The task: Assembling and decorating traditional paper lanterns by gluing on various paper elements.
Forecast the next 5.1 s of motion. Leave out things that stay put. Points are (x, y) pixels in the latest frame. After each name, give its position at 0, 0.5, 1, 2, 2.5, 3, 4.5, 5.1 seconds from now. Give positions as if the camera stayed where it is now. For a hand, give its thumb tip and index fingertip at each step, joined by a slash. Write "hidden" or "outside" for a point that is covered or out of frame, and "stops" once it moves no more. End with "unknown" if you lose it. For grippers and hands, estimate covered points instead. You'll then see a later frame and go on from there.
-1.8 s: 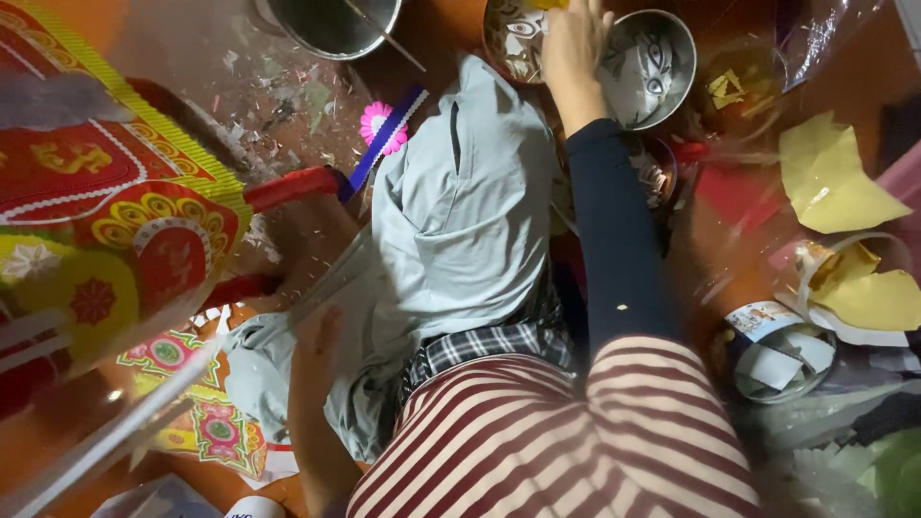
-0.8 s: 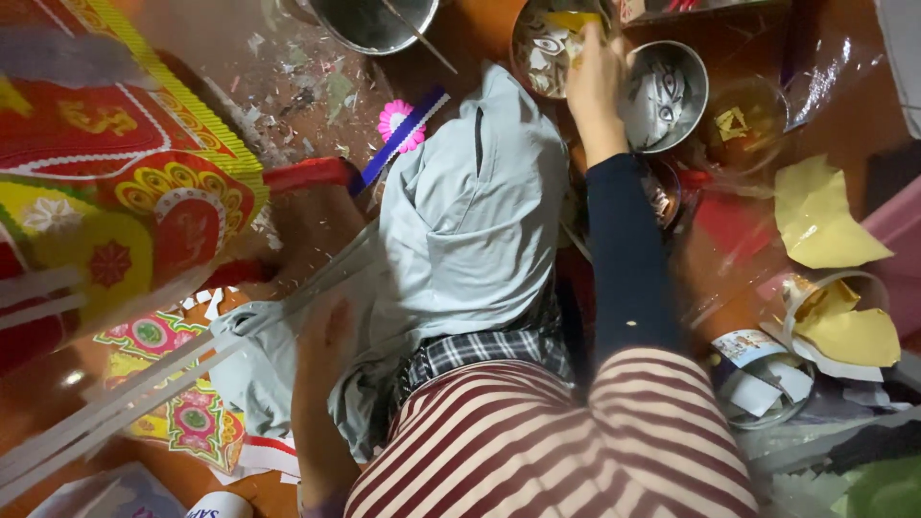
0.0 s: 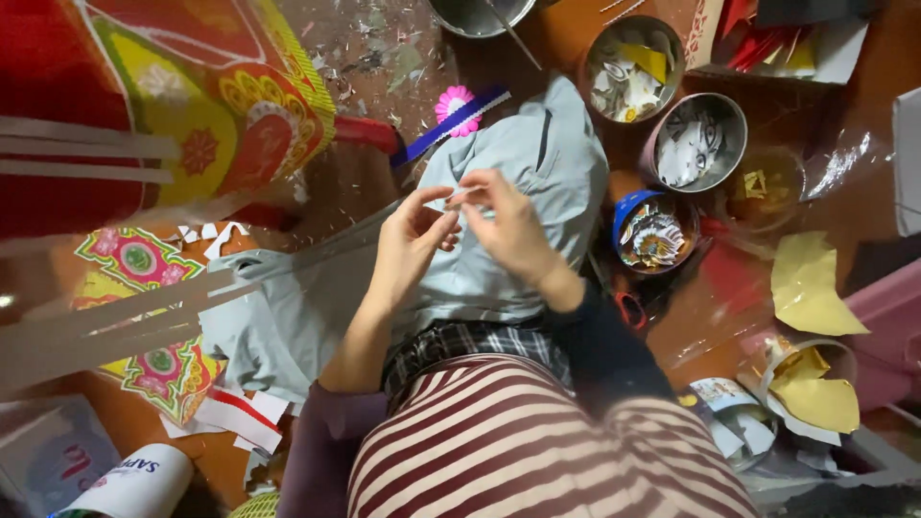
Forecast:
small round white paper cutout: (458, 196) (411, 216) (402, 222) (350, 250) (354, 247) hidden (343, 199) (118, 233)
small round yellow and white paper cutout: hidden hidden hidden hidden hidden hidden (340, 195) (292, 121)
left hand: (453, 217)/(450, 197) (406, 219)/(408, 211) (394, 227)/(398, 217) (345, 253)/(350, 251) (352, 250)/(357, 251) (347, 198)/(354, 193) (336, 210)/(347, 195) (143, 247)/(138, 223)
right hand: (467, 204)/(470, 179) (579, 108)/(580, 103) (634, 98)/(636, 95) outside outside (385, 147)/(373, 142) (354, 204)/(335, 204) (319, 130)/(298, 124)

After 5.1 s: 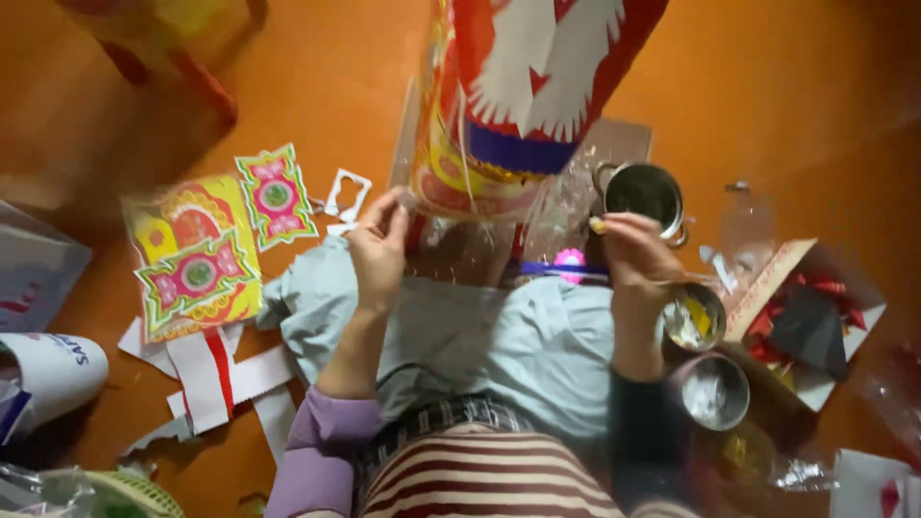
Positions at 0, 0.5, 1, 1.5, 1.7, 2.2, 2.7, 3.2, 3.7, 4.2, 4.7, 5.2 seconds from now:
small round yellow and white paper cutout: (597, 224) (598, 128) hidden hidden hidden hidden hidden hidden hidden hidden hidden hidden
left hand: (409, 211)/(412, 197) (449, 186)/(439, 106) (462, 197)/(457, 111) (489, 189)/(456, 106) (489, 190)/(451, 101) (319, 164)/(325, 134) (436, 286)/(439, 267) (435, 307)/(444, 292) (444, 311)/(455, 295) (443, 311)/(453, 293) (434, 312)/(445, 292) (475, 331)/(481, 322)
right hand: (604, 239)/(604, 229) (602, 143)/(608, 129) (584, 156)/(597, 128) (592, 136)/(607, 123) (590, 137)/(613, 120) (577, 244)/(605, 220) (708, 353)/(710, 357) (729, 433)/(727, 436) (703, 415)/(708, 415) (711, 428)/(727, 424) (705, 427)/(724, 424) (715, 393)/(722, 378)

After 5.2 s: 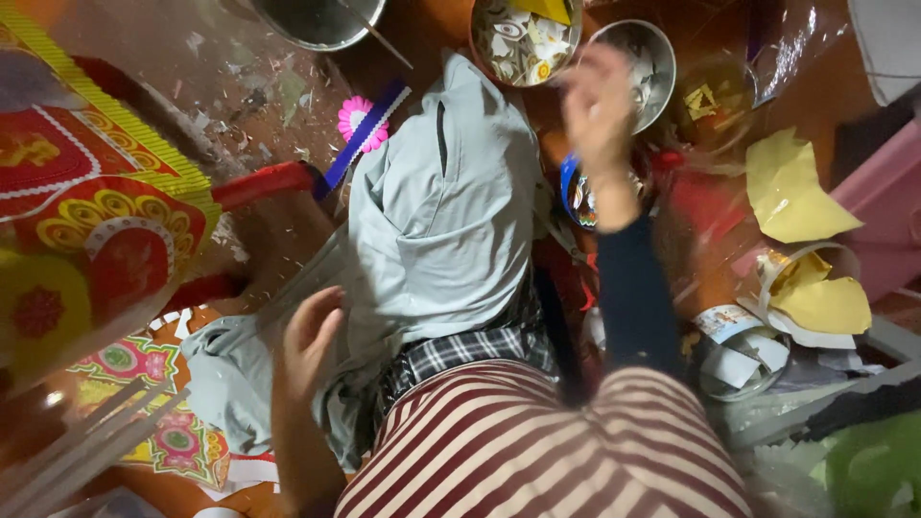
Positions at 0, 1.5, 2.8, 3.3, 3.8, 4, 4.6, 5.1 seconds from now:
black and white paper eye: hidden (323, 286) (241, 340) (250, 320) (273, 296) (257, 303) (262, 293) (252, 296)
black and white paper eye: hidden hidden (274, 322) (273, 306) (293, 269) (284, 279) (287, 271) (282, 268)
left hand: (338, 313)/(339, 291) (318, 291)/(323, 281) (279, 321)/(255, 317) (286, 300)/(261, 302) (298, 274)/(279, 286) (287, 282)/(270, 288) (292, 277)/(273, 280) (283, 280)/(263, 280)
right hand: (586, 86)/(580, 59) (597, 47)/(603, 36) (269, 321)/(219, 289) (288, 299)/(235, 260) (294, 253)/(254, 213) (285, 178)/(257, 146) (284, 119)/(255, 59) (299, 247)/(288, 244)

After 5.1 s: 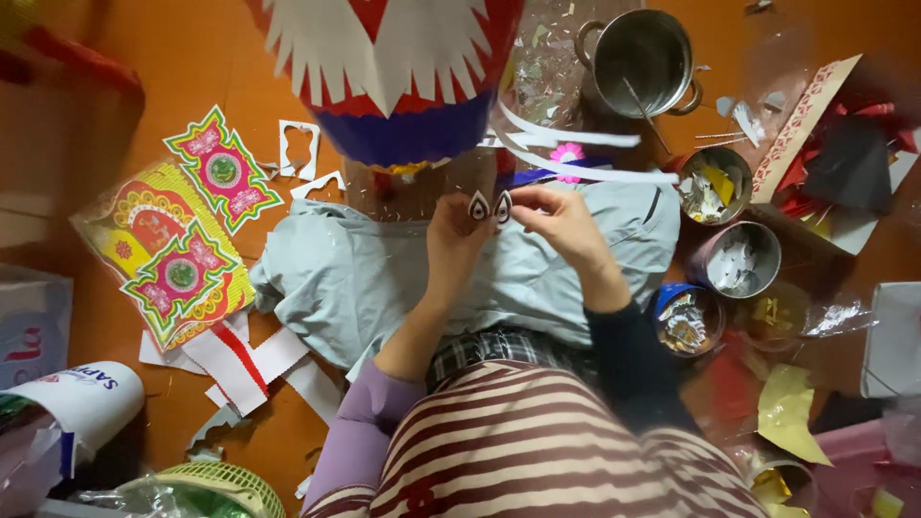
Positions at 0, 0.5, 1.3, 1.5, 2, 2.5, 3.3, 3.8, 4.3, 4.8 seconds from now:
black and white paper eye: (479, 207) (318, 188) hidden hidden hidden hidden hidden hidden hidden hidden
black and white paper eye: (504, 209) (620, 130) outside outside outside outside outside stops
left hand: (492, 216)/(478, 205) (328, 184)/(323, 170) outside outside outside outside outside outside (191, 36)/outside (153, 18)/outside
right hand: (517, 208)/(508, 200) (635, 136)/(635, 123) outside outside outside outside outside outside (668, 10)/outside (625, 38)/outside

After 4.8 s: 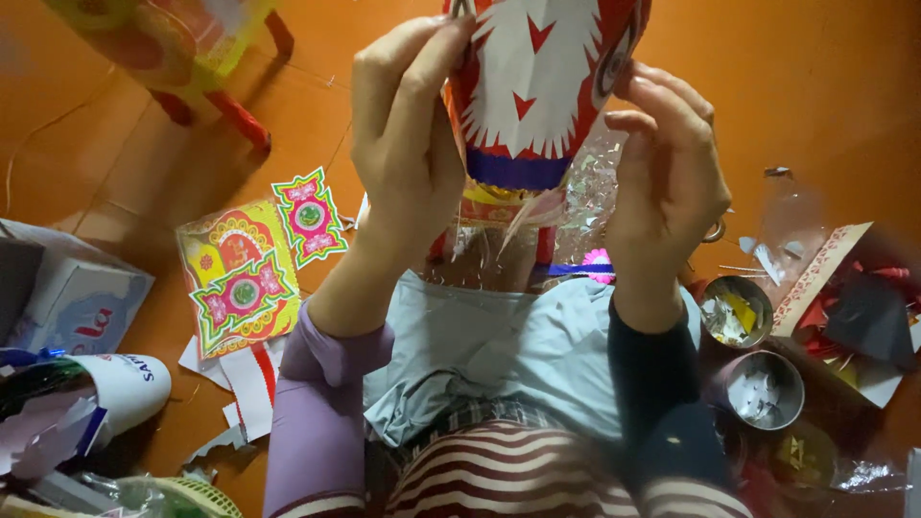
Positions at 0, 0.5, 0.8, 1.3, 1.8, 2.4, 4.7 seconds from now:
small blue and white pen-like tool: hidden hidden hidden hidden (598, 226) (707, 233) hidden
left hand: (428, 83)/(456, 24) (358, 136)/(343, 78) (365, 214)/(358, 205) (430, 284)/(430, 268) (395, 278)/(399, 264) (505, 190)/(463, 86) (479, 197)/(444, 121)
right hand: (642, 123)/(637, 88) (681, 149)/(707, 118) (749, 275)/(757, 280) (605, 248)/(611, 247) (601, 230)/(609, 227) (706, 228)/(718, 219) (661, 151)/(660, 137)

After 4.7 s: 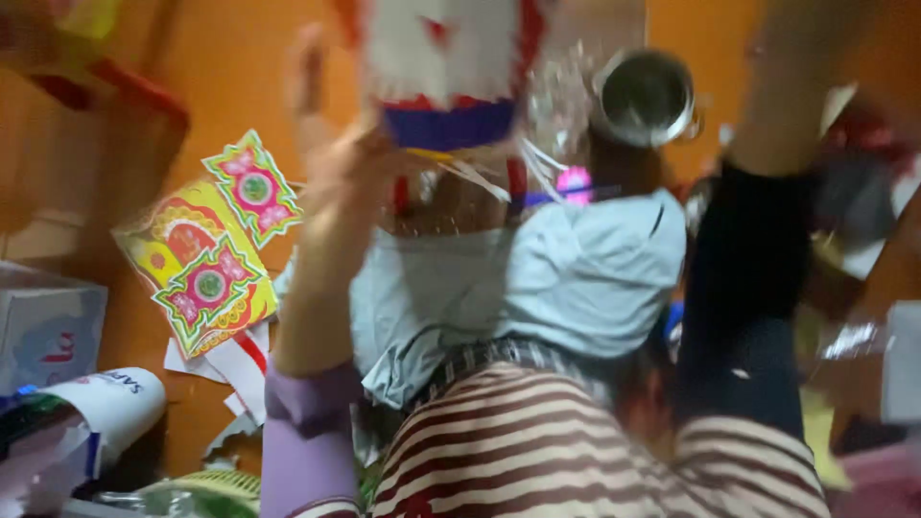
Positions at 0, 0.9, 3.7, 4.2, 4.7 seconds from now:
left hand: (365, 157)/(306, 57) (447, 335)/(448, 349) (433, 306)/(431, 302) (414, 321)/(410, 315) (443, 300)/(440, 290)
right hand: (607, 38)/(604, 20) (669, 276)/(684, 263) (806, 285)/(808, 278) (793, 229)/(806, 219) (824, 243)/(863, 226)

